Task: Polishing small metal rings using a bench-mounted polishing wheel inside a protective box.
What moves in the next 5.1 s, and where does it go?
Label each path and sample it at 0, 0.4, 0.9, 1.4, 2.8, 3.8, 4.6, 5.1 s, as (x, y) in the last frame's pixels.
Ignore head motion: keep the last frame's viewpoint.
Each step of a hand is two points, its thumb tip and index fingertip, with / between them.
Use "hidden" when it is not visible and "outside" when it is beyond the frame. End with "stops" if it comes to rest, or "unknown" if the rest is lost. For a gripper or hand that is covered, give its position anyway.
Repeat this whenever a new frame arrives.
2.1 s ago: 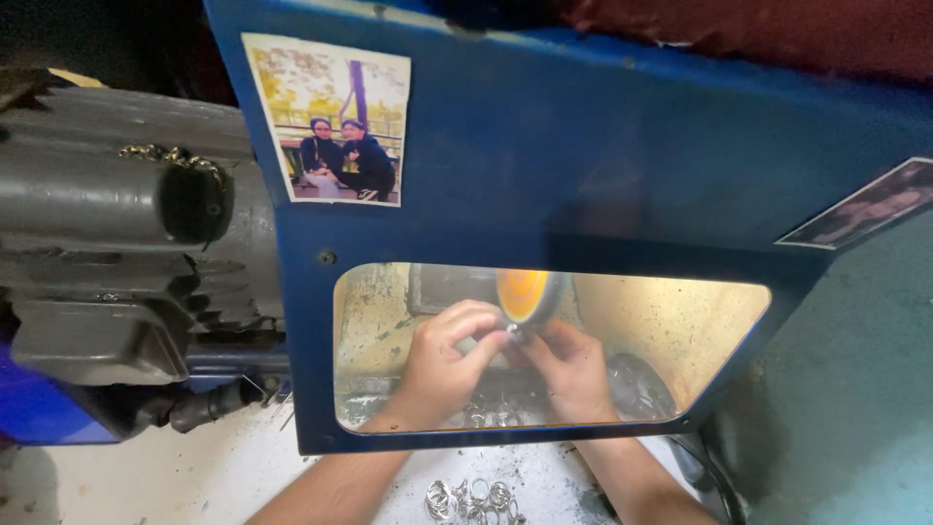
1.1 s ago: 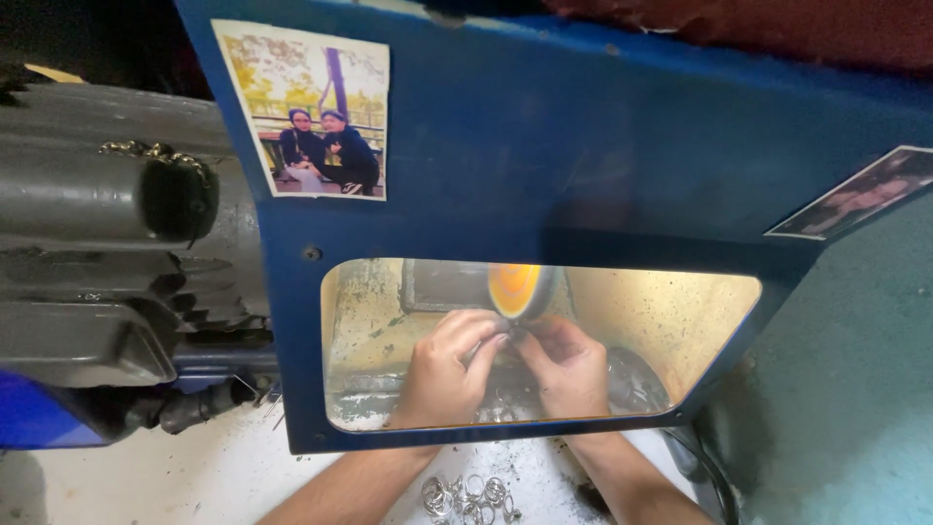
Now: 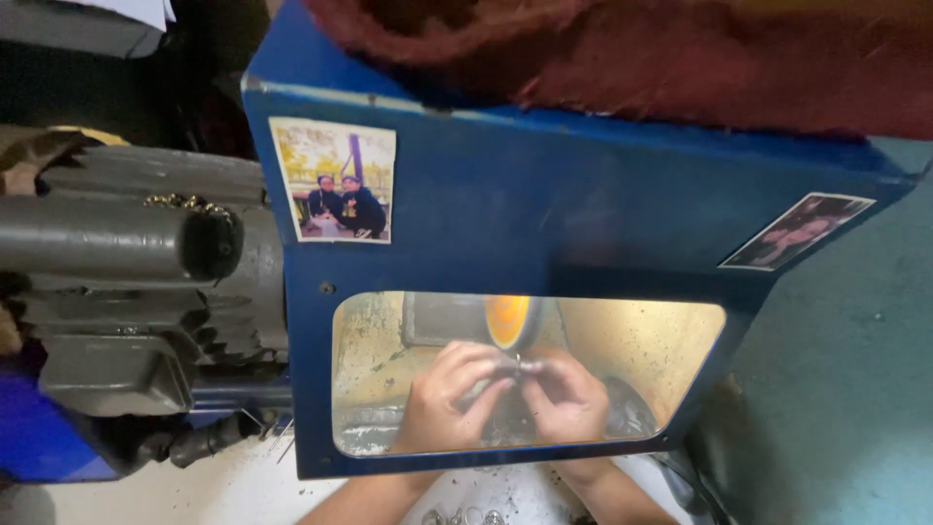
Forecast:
small silver metal ring: (518, 365) (513, 362) (519, 367) (513, 377) (522, 377) (501, 353) (517, 371) (511, 360)
left hand: (511, 380)/(510, 366) (507, 372)/(507, 365) (521, 387)/(514, 375) (507, 383)/(512, 379) (517, 396)/(510, 374) (494, 357)/(497, 351) (512, 388)/(510, 380) (507, 370)/(505, 364)
right hand: (518, 375)/(522, 367) (512, 369)/(515, 360) (523, 377)/(523, 375) (514, 394)/(514, 382) (523, 383)/(523, 378) (503, 355)/(494, 355) (519, 378)/(517, 371) (517, 370)/(516, 361)

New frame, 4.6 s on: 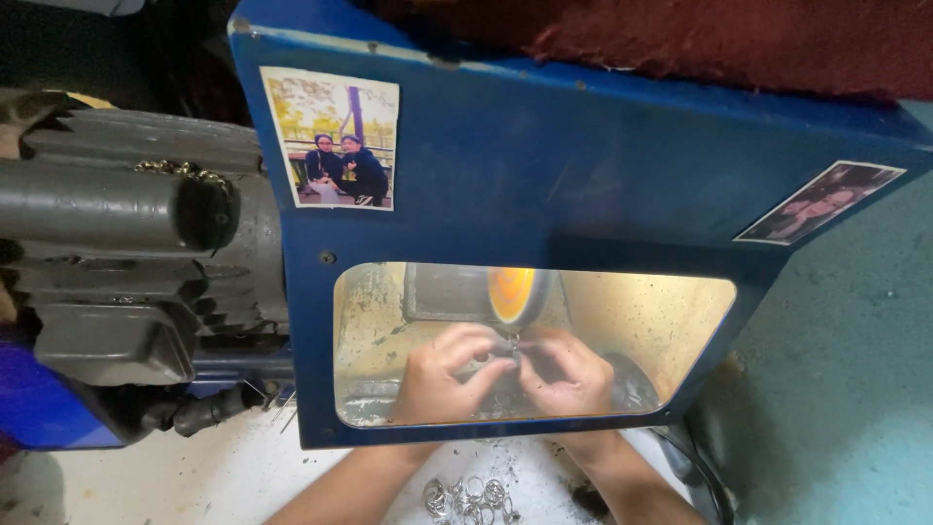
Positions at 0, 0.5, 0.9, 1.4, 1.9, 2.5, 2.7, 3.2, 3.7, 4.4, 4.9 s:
small silver metal ring: (516, 344) (510, 333) (512, 334) (518, 339) (524, 339) (523, 358) (526, 358) (508, 333) (512, 344) (513, 342) (500, 323)
left hand: (511, 361)/(509, 353) (506, 343)/(504, 337) (506, 342)/(506, 337) (509, 348)/(514, 341) (515, 355)/(518, 343) (522, 374)/(508, 358) (513, 363)/(506, 339) (508, 343)/(500, 341) (502, 346)/(502, 339) (504, 347)/(504, 341) (498, 328)/(500, 333)
right hand: (518, 352)/(517, 344) (516, 344)/(515, 335) (515, 342)/(517, 334) (520, 346)/(523, 336) (526, 351)/(528, 343) (531, 381)/(532, 363) (534, 365)/(533, 363) (508, 338)/(508, 340) (517, 357)/(517, 347) (517, 346)/(517, 335) (504, 328)/(503, 345)

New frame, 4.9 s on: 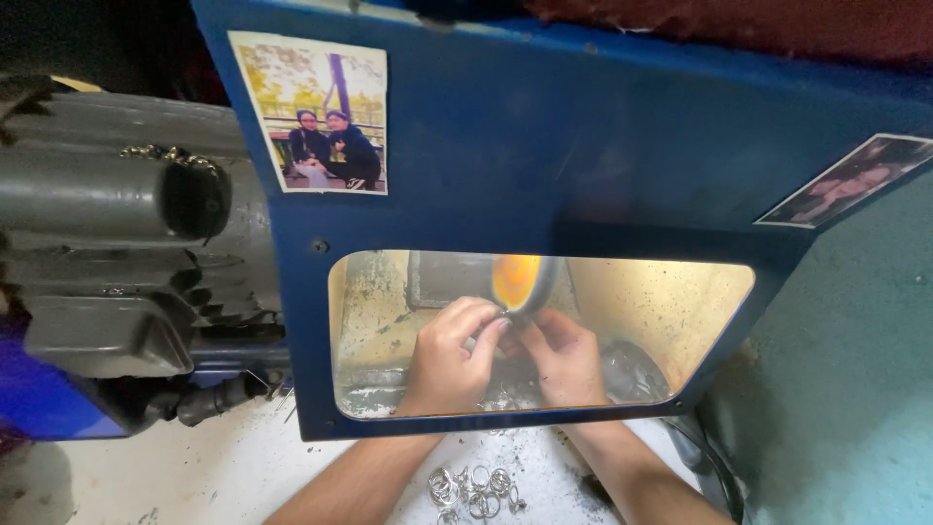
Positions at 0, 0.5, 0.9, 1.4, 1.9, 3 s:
small silver metal ring: (506, 314) (522, 343) (515, 321) (510, 330) (502, 309) (489, 319)
left hand: (503, 319)/(505, 324) (518, 345)/(515, 339) (510, 325)/(514, 326) (506, 330)/(499, 327) (494, 314)/(503, 315) (486, 317)/(489, 324)
right hand: (510, 318)/(509, 335) (529, 345)/(527, 337) (510, 328)/(510, 326) (511, 335)/(518, 323) (510, 323)/(511, 303) (531, 391)/(523, 395)

